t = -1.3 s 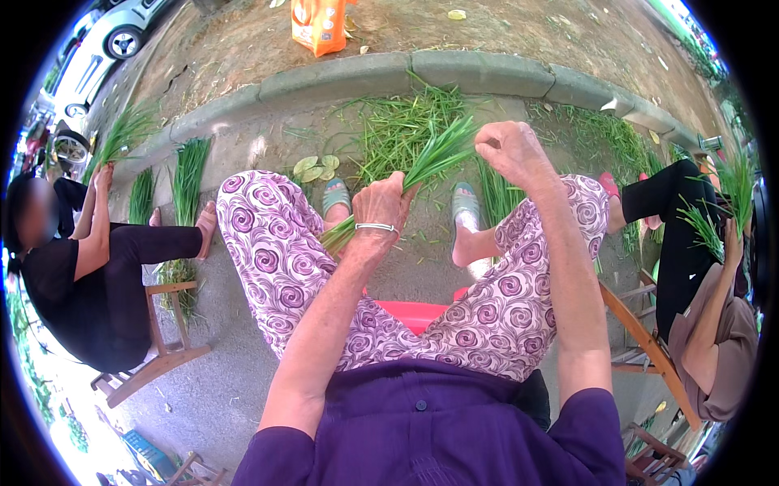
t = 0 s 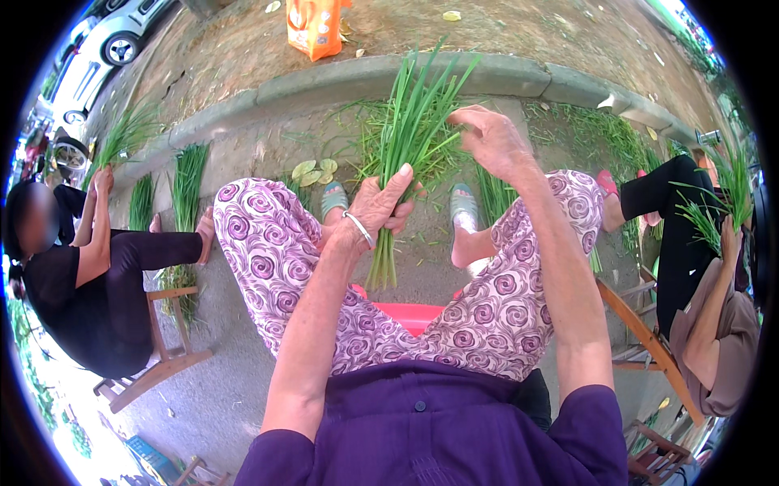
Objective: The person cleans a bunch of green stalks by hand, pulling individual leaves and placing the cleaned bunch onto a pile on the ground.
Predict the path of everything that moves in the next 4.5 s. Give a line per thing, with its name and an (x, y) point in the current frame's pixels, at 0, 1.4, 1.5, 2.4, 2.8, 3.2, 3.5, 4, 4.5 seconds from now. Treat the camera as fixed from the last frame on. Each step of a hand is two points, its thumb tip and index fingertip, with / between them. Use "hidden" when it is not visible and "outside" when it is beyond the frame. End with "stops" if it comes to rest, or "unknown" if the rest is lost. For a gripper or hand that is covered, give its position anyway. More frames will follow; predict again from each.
bunch of green stalks: (397, 168) (394, 165) (395, 164) (381, 164) (378, 170) (376, 169) (380, 169) (391, 167) (388, 167)
left hand: (408, 165)/(417, 195) (404, 165)/(412, 198) (405, 163)/(413, 197) (392, 157)/(398, 191) (391, 158)/(400, 183) (399, 167)/(398, 184) (404, 174)/(400, 189) (413, 182)/(408, 197) (412, 181)/(406, 197)
right hand: (468, 133)/(455, 118) (461, 141)/(463, 140) (462, 135)/(462, 139) (459, 139)/(457, 152) (463, 142)/(459, 155) (461, 146)/(451, 147) (454, 139)/(454, 148) (466, 132)/(454, 130) (458, 153)/(456, 154)

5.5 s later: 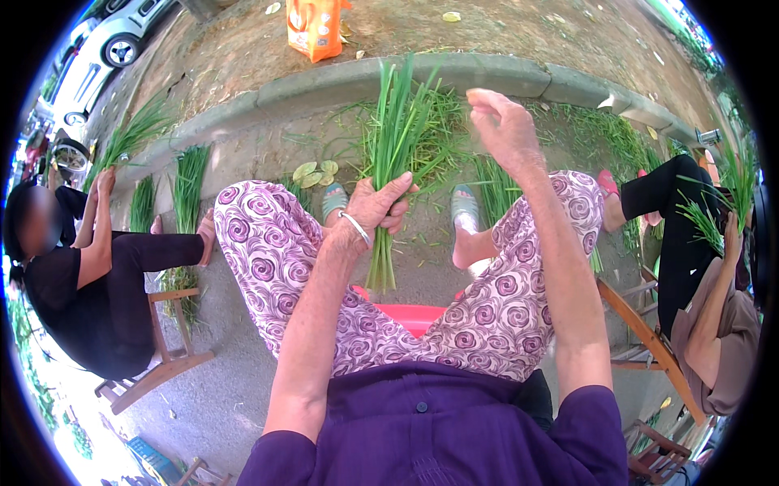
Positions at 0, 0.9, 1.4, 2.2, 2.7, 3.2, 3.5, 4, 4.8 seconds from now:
bunch of green stalks: (388, 168) (414, 175) (413, 178) (406, 173) (380, 171) (376, 172) (379, 173) (387, 169) (390, 164)
left hand: (409, 174)/(413, 194) (431, 196)/(432, 215) (430, 199)/(431, 216) (425, 189)/(427, 207) (395, 163)/(408, 180) (382, 156)/(405, 166) (385, 155)/(410, 162) (404, 165)/(417, 169) (409, 167)/(421, 166)
right hand: (476, 107)/(472, 98) (491, 105)/(481, 96) (484, 117)/(478, 104) (475, 120)/(475, 124) (536, 90)/(533, 79) (513, 101)/(502, 94) (491, 113)/(481, 109) (472, 127)/(466, 123) (455, 147)/(456, 157)

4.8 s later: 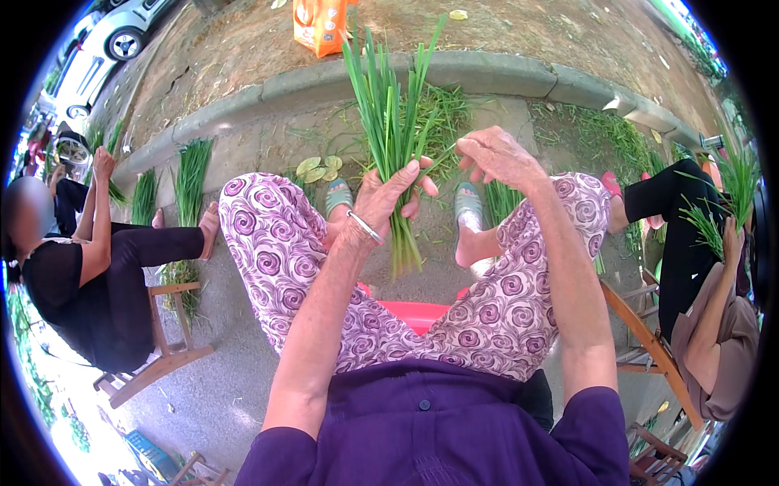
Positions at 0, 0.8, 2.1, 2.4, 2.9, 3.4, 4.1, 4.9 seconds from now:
bunch of green stalks: (397, 160) (415, 166) (367, 167) (363, 172) (357, 167) (406, 166) (379, 169) (363, 161)
left hand: (416, 163)/(427, 163) (438, 187)/(442, 193) (378, 142)/(391, 151) (366, 143)/(375, 148) (363, 143)/(371, 148) (384, 147)/(400, 148) (382, 145)/(394, 137) (381, 148)/(386, 140)
right hand: (462, 144)/(462, 155) (461, 138)/(461, 147) (462, 159)/(456, 165) (431, 212)/(434, 207) (413, 225)/(423, 202) (429, 197)/(418, 203) (422, 199)/(406, 214) (430, 229)/(429, 221)

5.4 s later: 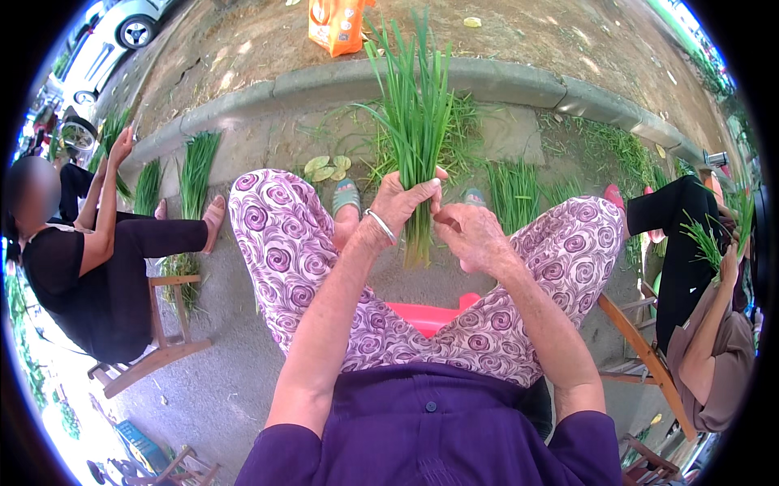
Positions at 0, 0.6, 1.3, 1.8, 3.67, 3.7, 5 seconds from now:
bunch of green stalks: (416, 160) (423, 169) (403, 170) (401, 170) (419, 169) (422, 169) (419, 175)
left hand: (439, 182)/(444, 177) (435, 194)/(438, 191) (423, 170)/(428, 168) (421, 164)/(427, 164) (440, 179)/(443, 179) (442, 181)/(444, 181) (435, 175)/(437, 195)
right hand: (443, 228)/(443, 223) (450, 215)/(444, 221) (435, 222)/(444, 232) (415, 227)/(414, 239) (456, 195)/(451, 193) (460, 188)/(453, 184) (468, 172)/(465, 175)

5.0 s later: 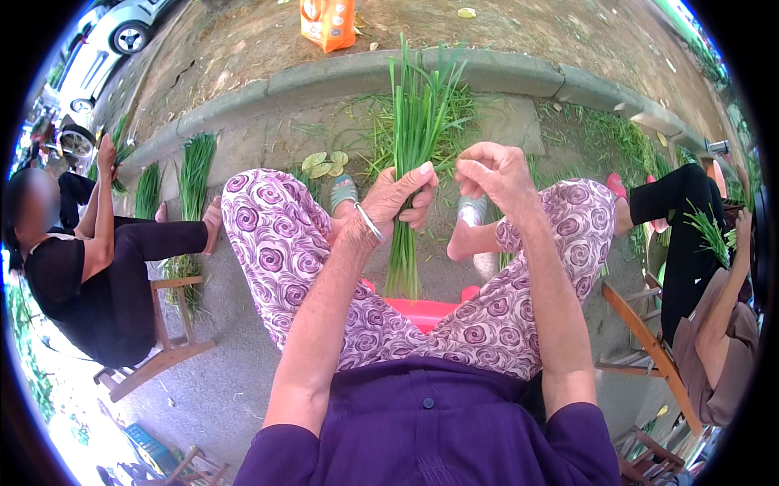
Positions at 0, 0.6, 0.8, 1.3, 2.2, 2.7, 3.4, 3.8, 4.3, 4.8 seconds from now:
bunch of green stalks: (411, 168) (420, 173) (420, 170) (434, 181) (402, 165) (387, 161) (401, 158) (413, 165) stops
left hand: (428, 167)/(431, 187) (441, 176)/(439, 196) (443, 176)/(437, 197) (455, 202)/(438, 213) (419, 166)/(419, 189) (403, 157)/(407, 178) (418, 168)/(418, 189) (430, 181)/(421, 198) (434, 182)/(427, 201) (429, 177)/(427, 197)
right hand: (463, 163)/(459, 166) (465, 161)/(466, 163) (486, 141)/(488, 148) (491, 126)/(496, 115) (509, 137)/(502, 133) (502, 152)/(501, 148) (494, 144)/(495, 144) (491, 136)/(491, 131) (490, 131)/(482, 134) (501, 127)/(490, 128)

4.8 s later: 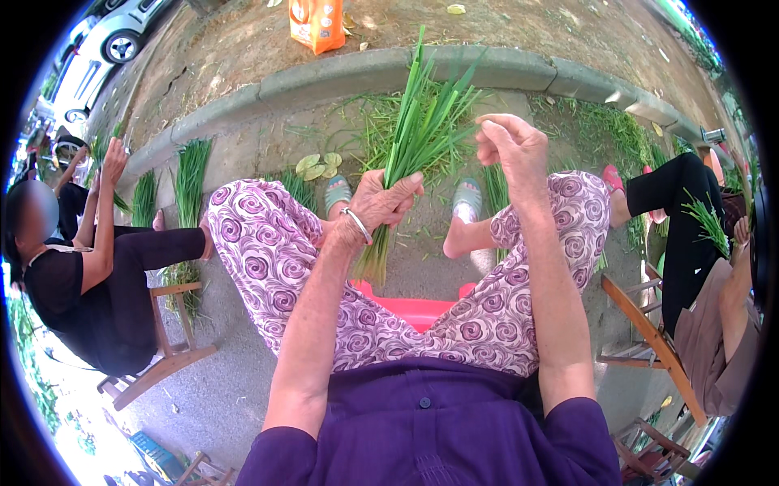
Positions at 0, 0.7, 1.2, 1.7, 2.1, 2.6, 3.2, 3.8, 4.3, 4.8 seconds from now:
bunch of green stalks: (399, 164) (389, 162) (383, 165) (413, 166) (411, 168) (391, 161) (388, 162) (380, 164) (379, 159) (394, 159)
left hand: (419, 175)/(418, 195) (398, 160)/(416, 183) (385, 151)/(412, 177) (426, 179)/(424, 197) (425, 180)/(422, 198) (402, 160)/(419, 189) (396, 154)/(417, 186) (397, 155)/(407, 170) (397, 158)/(406, 172) (415, 172)/(417, 187)
right hand: (489, 121)/(478, 123) (487, 132)/(480, 138) (492, 130)/(482, 128) (478, 130)/(473, 119) (482, 130)/(477, 128) (478, 137)/(471, 128) (459, 150)/(452, 146) (459, 169)/(454, 160) (458, 174)/(456, 170) (493, 137)/(490, 124)

